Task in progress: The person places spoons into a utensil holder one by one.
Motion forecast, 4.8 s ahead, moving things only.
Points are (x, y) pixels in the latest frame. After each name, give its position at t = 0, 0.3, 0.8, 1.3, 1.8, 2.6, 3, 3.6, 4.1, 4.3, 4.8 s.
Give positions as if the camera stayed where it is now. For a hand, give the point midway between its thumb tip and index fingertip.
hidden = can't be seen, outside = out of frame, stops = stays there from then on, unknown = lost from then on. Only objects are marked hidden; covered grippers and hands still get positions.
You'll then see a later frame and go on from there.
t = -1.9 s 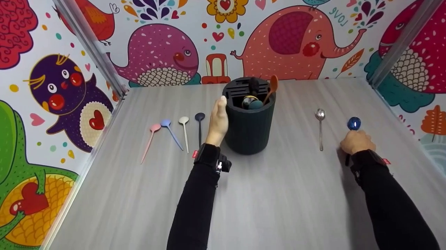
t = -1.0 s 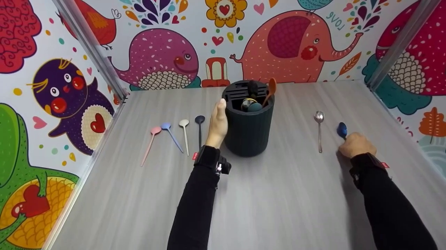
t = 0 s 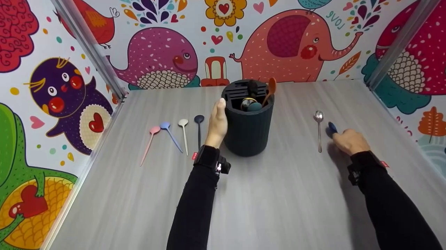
shiny blue metal spoon: (342, 140) (339, 133) (327, 122) (316, 116) (306, 110) (295, 96) (293, 89) (291, 73) (288, 66) (284, 69) (277, 79)
right hand: (337, 142) (332, 134) (318, 123) (308, 115) (301, 109) (293, 97) (291, 89) (290, 71) (290, 62) (286, 64) (274, 75)

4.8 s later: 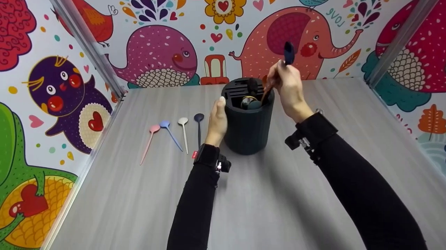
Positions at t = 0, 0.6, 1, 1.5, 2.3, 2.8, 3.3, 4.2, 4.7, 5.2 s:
shiny blue metal spoon: (277, 77) (270, 86) (273, 86) (270, 86) (260, 88) (261, 86) (263, 96) stops
right hand: (274, 72) (263, 80) (265, 77) (260, 80) (258, 80) (261, 75) (262, 79) (292, 80) (305, 88) (313, 105)

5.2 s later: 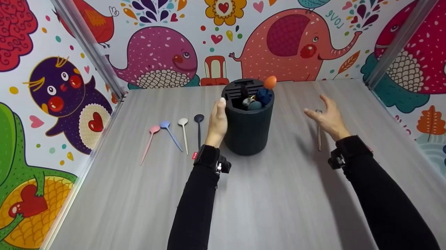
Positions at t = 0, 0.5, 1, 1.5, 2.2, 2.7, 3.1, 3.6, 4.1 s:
silver metal spoon: (319, 129) (319, 129) (319, 129) (319, 127) (321, 131) (320, 133) (321, 137) (316, 142) (306, 141)
right hand: (313, 105) (316, 120) (311, 128) (311, 134) (321, 141) (320, 140) (318, 144) (312, 145) (300, 143)

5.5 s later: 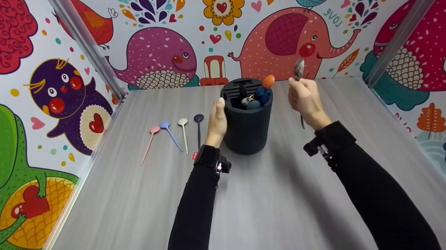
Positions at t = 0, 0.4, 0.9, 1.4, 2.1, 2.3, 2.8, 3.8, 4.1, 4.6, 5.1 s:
silver metal spoon: (300, 93) (298, 81) (286, 67) (265, 63) (247, 74) (247, 75) (239, 87) (236, 101) stops
right hand: (295, 91) (294, 79) (283, 64) (259, 57) (235, 70) (235, 70) (233, 70) (255, 64) (266, 65) (279, 73) (268, 87)

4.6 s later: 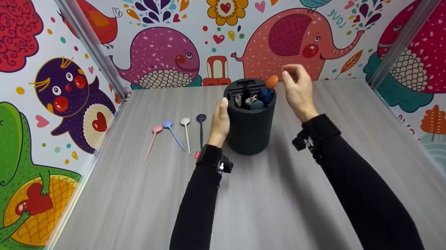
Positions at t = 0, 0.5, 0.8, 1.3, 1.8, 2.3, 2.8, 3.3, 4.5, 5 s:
left hand: (224, 100) (225, 100) (224, 101) (225, 100) (226, 101) (226, 102) (223, 103) (211, 109) (157, 139) (157, 148)
right hand: (282, 73) (272, 87) (268, 91) (271, 94) (273, 98) stops

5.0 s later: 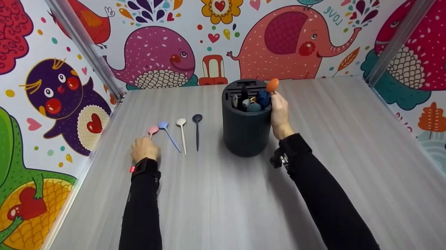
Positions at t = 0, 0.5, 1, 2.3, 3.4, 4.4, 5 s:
pink plastic spoon: (149, 141) (150, 145) (151, 148) (169, 117) (201, 84) (228, 80) (233, 92)
left hand: (152, 149) (153, 148) (153, 150) (176, 116) (208, 80) (231, 80) (241, 80)

